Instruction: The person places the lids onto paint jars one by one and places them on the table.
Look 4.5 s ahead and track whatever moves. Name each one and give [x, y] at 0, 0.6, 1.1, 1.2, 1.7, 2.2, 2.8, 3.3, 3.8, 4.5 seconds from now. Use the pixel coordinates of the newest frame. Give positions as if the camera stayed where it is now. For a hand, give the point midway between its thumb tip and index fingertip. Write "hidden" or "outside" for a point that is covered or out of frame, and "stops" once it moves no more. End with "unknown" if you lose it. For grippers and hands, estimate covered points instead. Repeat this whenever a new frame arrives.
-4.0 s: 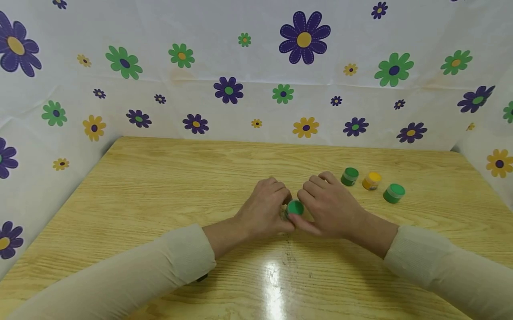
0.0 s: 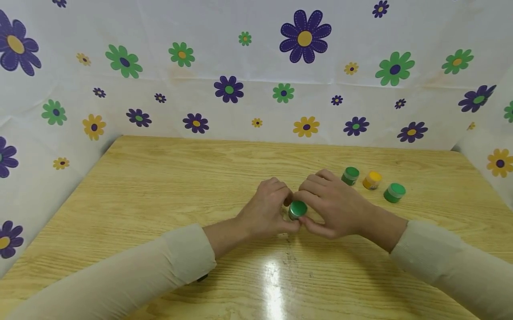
small paint jar with green lid: [297, 211] [298, 210] [298, 208] [298, 208] [297, 209] [297, 209] [297, 207] [298, 208] [297, 204] [335, 195]
left hand: [284, 211] [284, 212] [284, 211] [284, 211] [285, 209] [284, 211] [283, 210] [283, 210] [282, 207] [248, 198]
right hand: [286, 205] [289, 205] [292, 205] [291, 205] [286, 203] [287, 204] [288, 202] [288, 204] [288, 201] [323, 194]

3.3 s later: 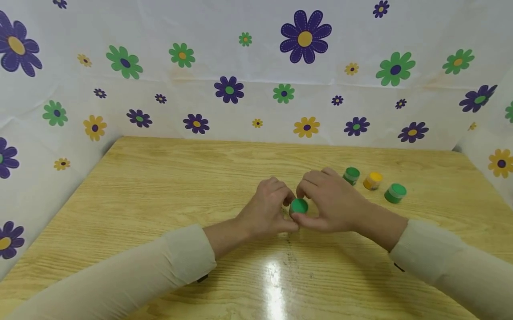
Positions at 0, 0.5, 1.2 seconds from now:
small paint jar with green lid: [298, 208] [297, 205] [336, 196]
left hand: [284, 211] [283, 208] [248, 198]
right hand: [288, 204] [289, 202] [323, 194]

